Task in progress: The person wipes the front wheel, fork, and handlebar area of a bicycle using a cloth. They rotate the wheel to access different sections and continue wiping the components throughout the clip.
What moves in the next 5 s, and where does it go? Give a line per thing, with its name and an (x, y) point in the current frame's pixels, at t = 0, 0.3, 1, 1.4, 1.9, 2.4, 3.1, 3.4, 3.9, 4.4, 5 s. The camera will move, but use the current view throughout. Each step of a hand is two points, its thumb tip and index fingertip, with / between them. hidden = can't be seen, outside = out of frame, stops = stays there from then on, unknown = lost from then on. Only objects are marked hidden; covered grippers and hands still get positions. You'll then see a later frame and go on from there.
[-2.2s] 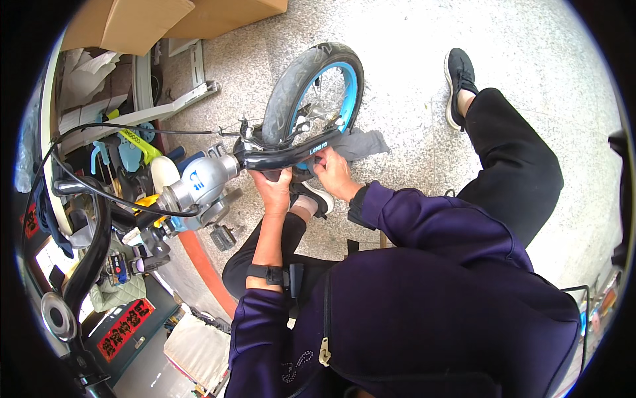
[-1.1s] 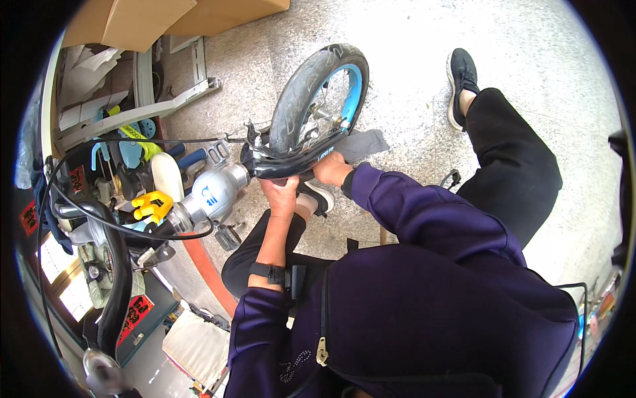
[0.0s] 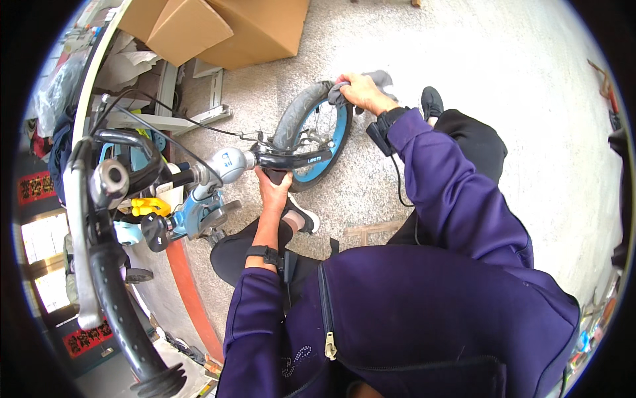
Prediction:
blue children's bicycle: (229, 164) (229, 169) (237, 172) (255, 158) (234, 159) (228, 162) (228, 150) (228, 148) (225, 158) (220, 173) (222, 172)
gray cloth: (360, 88) (346, 95) (343, 115) (355, 87) (367, 99) (370, 124) (371, 161) (370, 156) (351, 139) (364, 150) (369, 155)
left hand: (291, 172)/(263, 160) (290, 176)/(264, 165) (293, 178)/(269, 168) (303, 173)/(276, 160) (294, 170)/(274, 157) (289, 168)/(269, 154) (290, 157)/(264, 149) (292, 156)/(264, 148) (291, 161)/(266, 151) (290, 172)/(282, 165) (291, 172)/(281, 164)
right hand: (341, 88)/(339, 83) (324, 78)/(319, 68) (327, 100)/(322, 95) (323, 105)/(316, 101) (325, 117)/(315, 105) (353, 90)/(360, 91) (372, 129)/(375, 135) (376, 131)/(377, 136) (358, 119)/(360, 121) (342, 136)/(349, 133) (345, 138)/(350, 135)

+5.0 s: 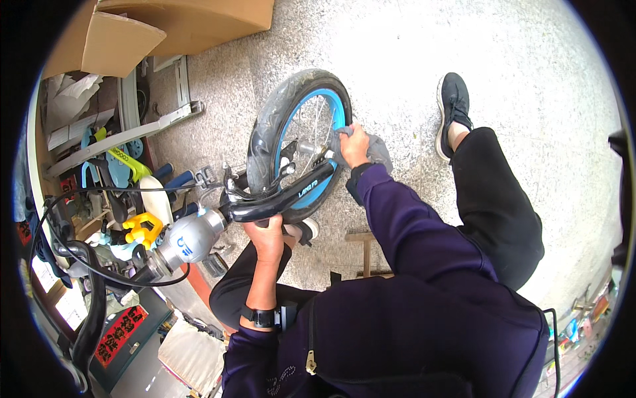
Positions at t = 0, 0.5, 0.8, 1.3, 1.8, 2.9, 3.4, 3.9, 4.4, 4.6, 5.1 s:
blue children's bicycle: (193, 238) (191, 234) (191, 236) (191, 235) (191, 231) (191, 222) (193, 216) (190, 234) (190, 234) (190, 234) (196, 227)
gray cloth: (374, 151) (354, 181) (334, 192) (342, 188) (319, 206) (331, 197) (326, 214) (337, 237) (334, 230) (323, 189) (321, 162)
left hand: (276, 207)/(263, 196) (276, 201)/(251, 192) (276, 203)/(252, 193) (278, 199)/(251, 191) (275, 195)/(248, 188) (275, 190)/(244, 183) (280, 195)/(234, 184) (311, 233)/(306, 217) (292, 244)/(287, 219) (200, 255)/(183, 247) (203, 218)/(178, 208)
right hand: (343, 130)/(349, 125) (317, 184)/(320, 178) (322, 171)/(329, 167) (334, 165)/(339, 160) (309, 192)/(311, 182) (294, 205)/(292, 200) (326, 190)/(312, 190) (341, 219)/(331, 207) (330, 222)/(320, 203) (313, 184)/(316, 162) (311, 149)/(324, 140)

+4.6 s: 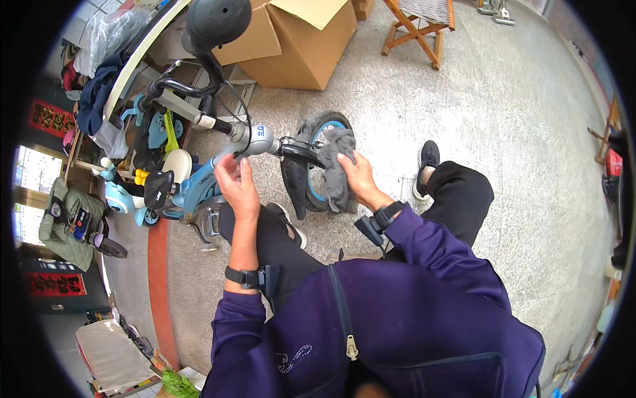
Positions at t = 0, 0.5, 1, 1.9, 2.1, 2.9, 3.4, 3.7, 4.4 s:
gray cloth: (337, 167) (334, 166) (336, 165) (291, 128) (298, 148) (347, 151) (333, 200) (335, 196) (328, 175)
left hand: (248, 159)/(234, 155) (266, 140)/(246, 134) (270, 140)/(250, 133) (273, 144)/(250, 134) (272, 146)/(248, 135) (264, 152)/(241, 142) (261, 153)/(240, 143) (260, 149)/(240, 139) (319, 185)/(313, 173)
right hand: (334, 156)/(337, 151) (332, 153)/(340, 154) (332, 165)/(340, 164) (293, 128)/(302, 124) (298, 145)/(309, 143) (353, 143)/(350, 140) (329, 220)/(329, 215) (334, 199)/(335, 196) (339, 167)/(328, 168)

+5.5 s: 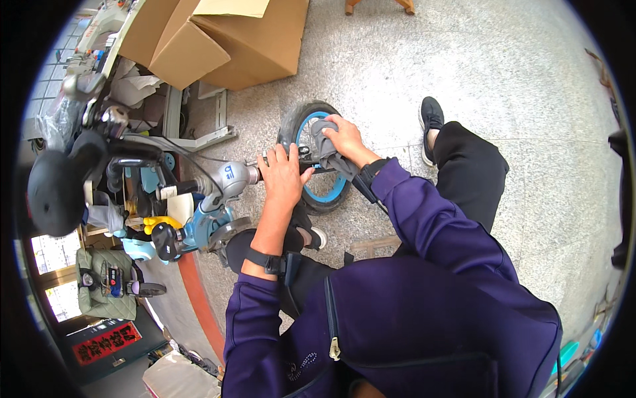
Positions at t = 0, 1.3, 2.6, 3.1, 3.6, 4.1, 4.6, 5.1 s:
blue children's bicycle: (233, 178) (219, 209) stops
gray cloth: (327, 144) (326, 165) (315, 151) (312, 156) (314, 155) (320, 153) (323, 155) (344, 138)
left hand: (309, 170)/(293, 146) (287, 151)/(269, 143) (291, 150)/(275, 136) stops
right hand: (323, 131)/(326, 120) (293, 161)/(292, 158) (319, 137)/(318, 134) (308, 136)/(305, 138) (317, 135)/(315, 137) (324, 137)/(321, 138) (330, 142)/(322, 141) (353, 122)/(343, 120)

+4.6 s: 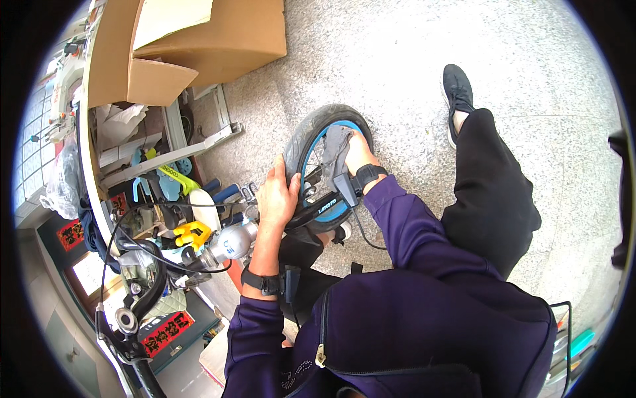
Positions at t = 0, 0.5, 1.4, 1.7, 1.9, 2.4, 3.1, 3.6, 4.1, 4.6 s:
blue children's bicycle: (234, 242) (232, 242) (234, 243) (239, 239) (242, 237) (252, 221) (243, 221) (250, 235) (249, 249) (247, 252)
gray cloth: (336, 149) (356, 133) (348, 146) (368, 136) (363, 107) (383, 157) (327, 225) (396, 178) (391, 174) (393, 224)
left hand: (296, 176)/(277, 155) (294, 174)/(274, 156) (297, 178)/(277, 157) (304, 181)/(285, 157) (312, 184)/(295, 158) (328, 209)/(326, 182) (305, 233)/(307, 216) (327, 226)/(297, 225) (317, 226)/(292, 226) (314, 225)/(295, 221)
right hand: (341, 134)/(332, 133) (364, 112)/(351, 110) (353, 125)/(344, 126) (365, 106)/(368, 106) (339, 97)/(340, 85) (352, 169)/(364, 160) (323, 239)/(336, 214) (375, 162)/(377, 159) (374, 190)/(367, 187) (382, 210)/(373, 209)

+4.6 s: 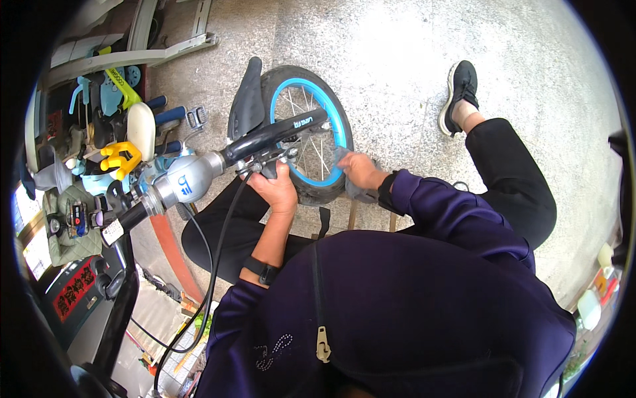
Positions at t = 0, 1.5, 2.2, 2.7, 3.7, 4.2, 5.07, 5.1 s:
blue children's bicycle: (189, 179) (191, 176) (189, 176) (190, 186) (194, 200) (191, 205) (191, 200) (190, 199)
gray cloth: (356, 184) (350, 190) (336, 194) (336, 114) (341, 126) (359, 116) (346, 147) (345, 148)
left hand: (281, 160)/(256, 152) (280, 158)/(262, 153) (280, 159)/(253, 151) (280, 163)/(259, 154) (285, 166)/(267, 160) (285, 169)/(268, 164) (285, 169)/(264, 161) (284, 168)/(263, 160)
right hand: (348, 167)/(338, 164) (334, 175)/(328, 173) (318, 179)/(313, 176) (327, 99)/(325, 91) (331, 108)/(337, 105) (341, 116)/(341, 113) (341, 136)/(341, 131) (342, 140)/(342, 134)

